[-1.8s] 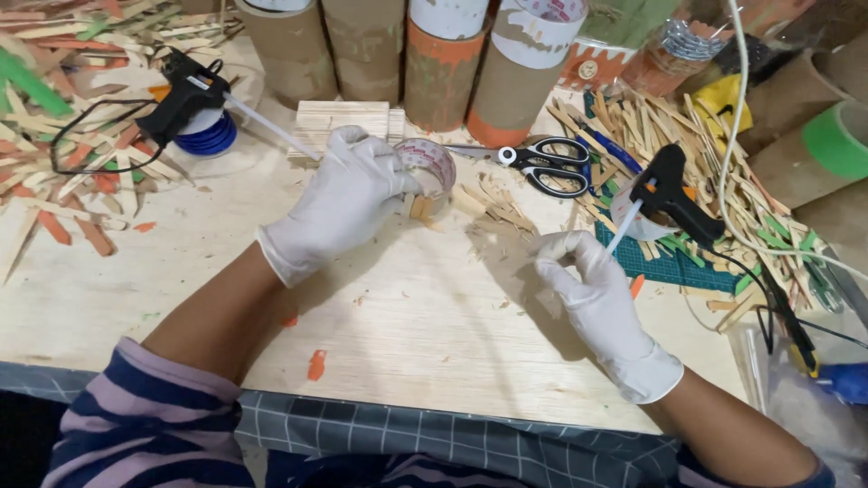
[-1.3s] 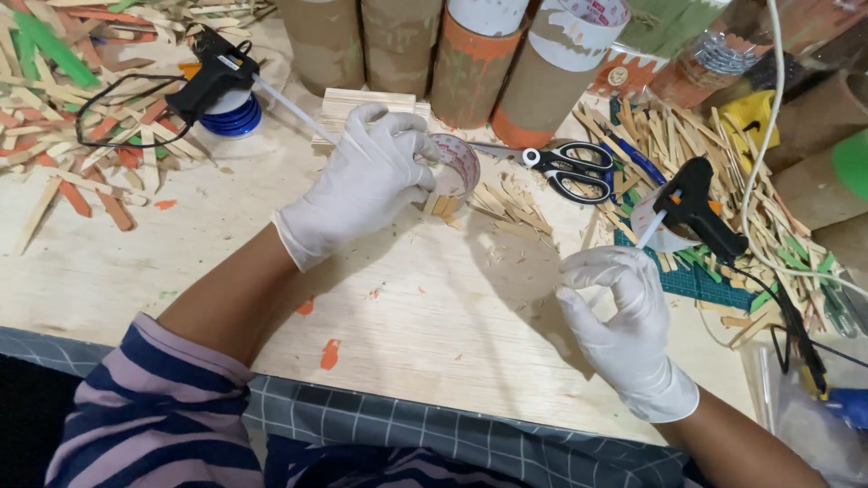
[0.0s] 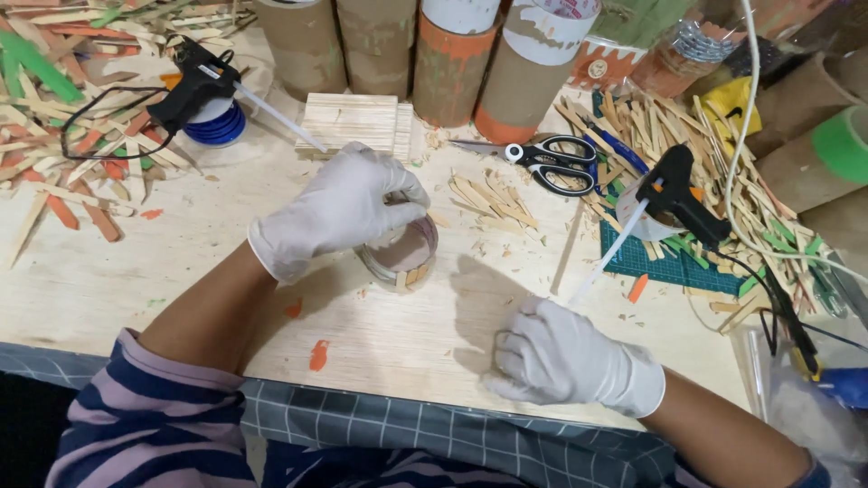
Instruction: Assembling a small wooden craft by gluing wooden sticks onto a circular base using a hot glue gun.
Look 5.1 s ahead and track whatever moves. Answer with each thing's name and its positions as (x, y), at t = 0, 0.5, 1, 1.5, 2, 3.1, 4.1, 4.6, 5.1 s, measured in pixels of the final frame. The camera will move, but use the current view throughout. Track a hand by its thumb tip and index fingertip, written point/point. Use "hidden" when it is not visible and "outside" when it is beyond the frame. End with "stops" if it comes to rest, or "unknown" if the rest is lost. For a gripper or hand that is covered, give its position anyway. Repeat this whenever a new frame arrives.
black hot glue gun: (675, 194) (675, 194) (675, 194) (672, 186) (687, 166) (627, 206) (627, 207) (606, 222) (691, 177)
pointed wooden stick: hidden hidden (516, 168) (544, 114) (500, 76) (551, 181) (552, 182) (541, 186) (539, 149)
left hand: (420, 212)/(420, 209) (445, 194)/(468, 199) (488, 187)/(482, 178) (528, 148)/(519, 110) (509, 102)/(496, 94) (528, 220)/(532, 196) (533, 217)/(531, 203) (520, 216)/(517, 205) (521, 171)/(521, 166)
right hand: (481, 378)/(518, 360) (479, 397)/(464, 344) (559, 265)/(593, 255) (633, 228)/(680, 192) (701, 192)/(718, 158) (627, 223)/(602, 245) (619, 229)/(612, 245) (583, 242)/(596, 227) (694, 208)/(724, 178)

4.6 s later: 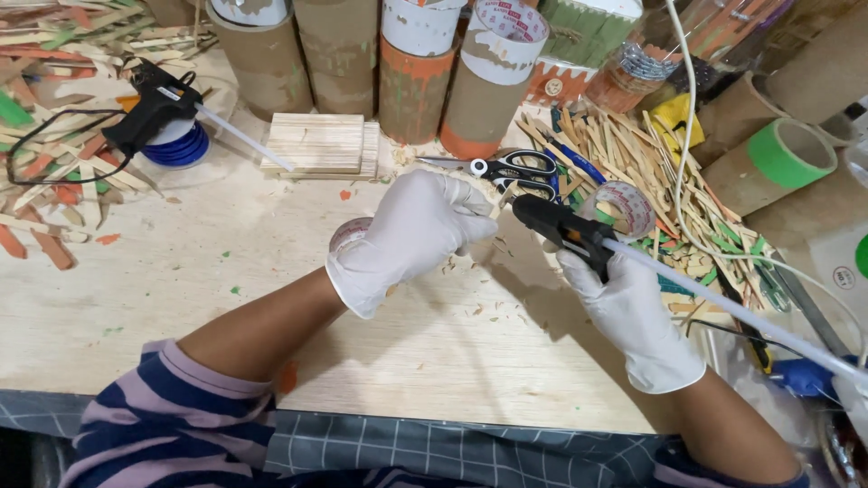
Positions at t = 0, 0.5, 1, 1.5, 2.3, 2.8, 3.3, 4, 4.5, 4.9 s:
cardboard tape ring with glued sticks: (353, 239) (353, 239) (353, 239) (353, 239) (348, 238) (507, 236) (513, 238) (523, 240) stops
black hot glue gun: (567, 232) (645, 187) (638, 207) stops
pointed wooden stick: (503, 199) (498, 164) (539, 211) (553, 258) (576, 236) (550, 247) (533, 250) stops
left hand: (485, 229)/(482, 218) (483, 185)/(482, 181) (525, 247)/(515, 211) (543, 287)/(520, 252) (400, 271)/(398, 262) (510, 279)/(504, 238) (517, 283)/(520, 250) (540, 270)/(530, 256) (539, 265)/(525, 248) (542, 275)/(530, 255)
right hand: (546, 252)/(559, 236) (649, 215)/(674, 186) (551, 259)/(550, 244) (536, 285)/(543, 276) (558, 258)/(556, 250) (553, 271)/(564, 255) (552, 268)/(551, 256) (558, 265)/(553, 257) (572, 271)/(563, 256) (558, 275)/(565, 261)

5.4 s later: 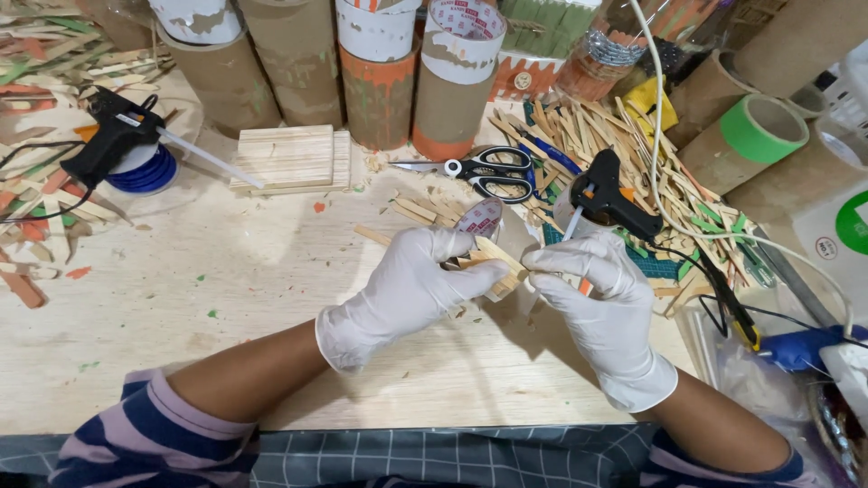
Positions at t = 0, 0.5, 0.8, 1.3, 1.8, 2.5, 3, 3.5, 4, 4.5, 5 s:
cardboard tape ring with glued sticks: (494, 243) (495, 246) (495, 246) (495, 246) (496, 247) (398, 192) (401, 204) (404, 214) (389, 188) (364, 218) (351, 230)
pointed wooden stick: (500, 255) (501, 266) (499, 265) (497, 269) (495, 268) hidden hidden hidden hidden hidden (370, 252)
left hand: (512, 279)/(499, 261) (519, 294)/(502, 268) (518, 291)/(500, 264) (511, 291)/(500, 267) (503, 280)/(503, 269) (396, 223)/(392, 211) (373, 228)/(384, 217) (391, 242)/(406, 237) (366, 219)/(386, 211) (389, 261)/(362, 243) (434, 365)/(469, 359)
right hand: (525, 278)/(533, 262) (517, 280)/(564, 287) (512, 276)/(563, 289) (507, 283)/(569, 295) (506, 279)/(568, 300) (454, 402)/(463, 367) (465, 415)/(459, 370) (454, 408)/(459, 361) (456, 408)/(461, 375) (446, 404)/(451, 387) (430, 407)/(397, 365)

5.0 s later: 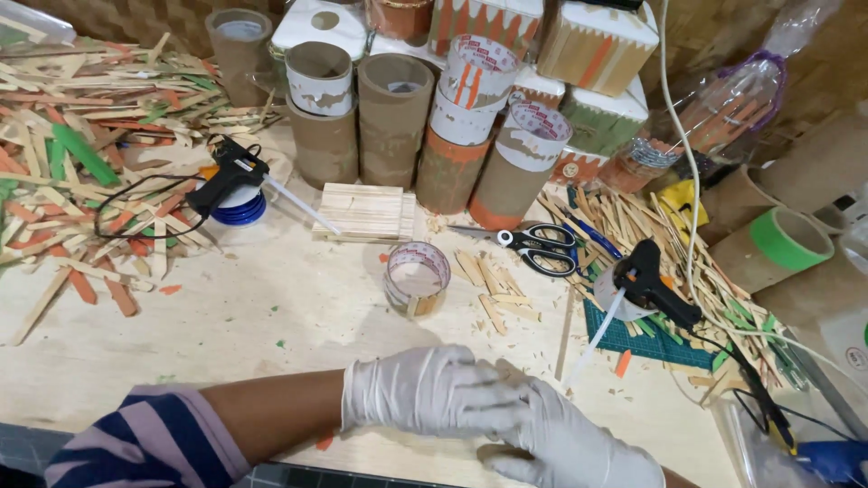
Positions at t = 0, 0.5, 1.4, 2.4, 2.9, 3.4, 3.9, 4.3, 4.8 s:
cardboard tape ring with glued sticks: (416, 279) (416, 279) (416, 279) (416, 279) (416, 279) (416, 279) (426, 276) (450, 280) (436, 266)
pointed wooden stick: (435, 302) (435, 302) (435, 302) (435, 302) (435, 302) (435, 302) (438, 300) (460, 286) (448, 286)
left hand: (489, 416)/(527, 413) (474, 372)/(498, 325) (482, 384)/(507, 339) (476, 369)/(513, 339) (478, 371)/(511, 336) (420, 275)/(447, 258) (413, 295)/(417, 291) (424, 298)/(421, 291) (417, 291)/(430, 279)
right hand: (479, 459)/(451, 412) (485, 460)/(493, 434) stops

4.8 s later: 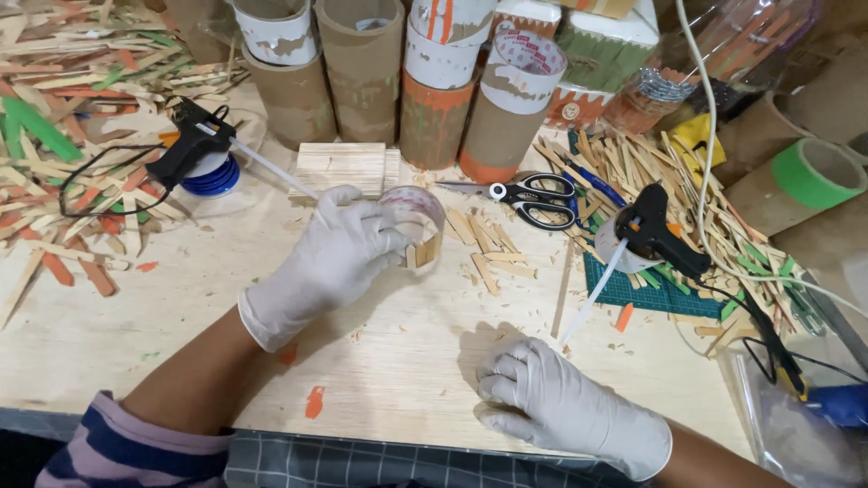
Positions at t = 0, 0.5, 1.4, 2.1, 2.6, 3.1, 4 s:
cardboard tape ring with glued sticks: (414, 228) (401, 238) (427, 267) stops
black hot glue gun: (654, 230) (654, 230) (652, 225) (652, 226) (669, 218) (648, 227) (659, 260)
pointed wooden stick: hidden hidden hidden hidden (486, 198) (527, 201) (566, 226)
left hand: (402, 254)/(415, 241) (412, 268)/(410, 260) (430, 198)/(442, 203) (441, 201)/(452, 208) (474, 185)/(482, 196) (500, 196)/(504, 185) (545, 225)/(543, 209)
right hand: (483, 416)/(490, 393) (488, 404)/(495, 383) (642, 270)/(694, 212) (675, 264)/(689, 206) (671, 253)/(697, 200) (641, 257)/(653, 240) (646, 279)/(638, 310)

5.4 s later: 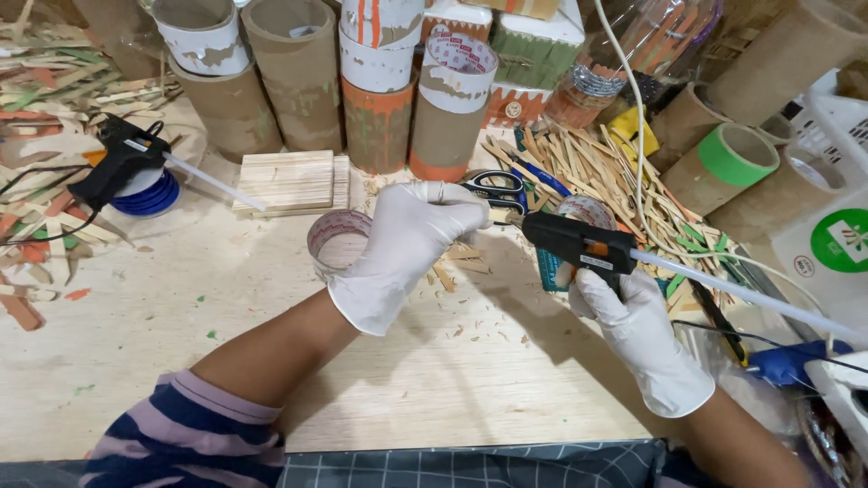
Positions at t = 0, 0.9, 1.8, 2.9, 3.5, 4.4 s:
cardboard tape ring with glued sticks: (342, 245) (342, 245) (342, 245) (426, 253) (438, 282) (423, 282)
black hot glue gun: (582, 245) (586, 213) (591, 223) stops
pointed wooden stick: (503, 221) (475, 187) (529, 288) (487, 287) (463, 300) (448, 311)
left hand: (484, 221)/(483, 202) (446, 181)/(447, 171) (499, 269)/(511, 268) (443, 308)/(441, 280) (450, 341)/(442, 327) (458, 328)/(460, 292)
right hand: (572, 269)/(573, 291) (595, 238)/(618, 206) (567, 294)/(560, 299) (495, 306)/(500, 300) (480, 308)/(482, 307) (465, 318)/(469, 317)

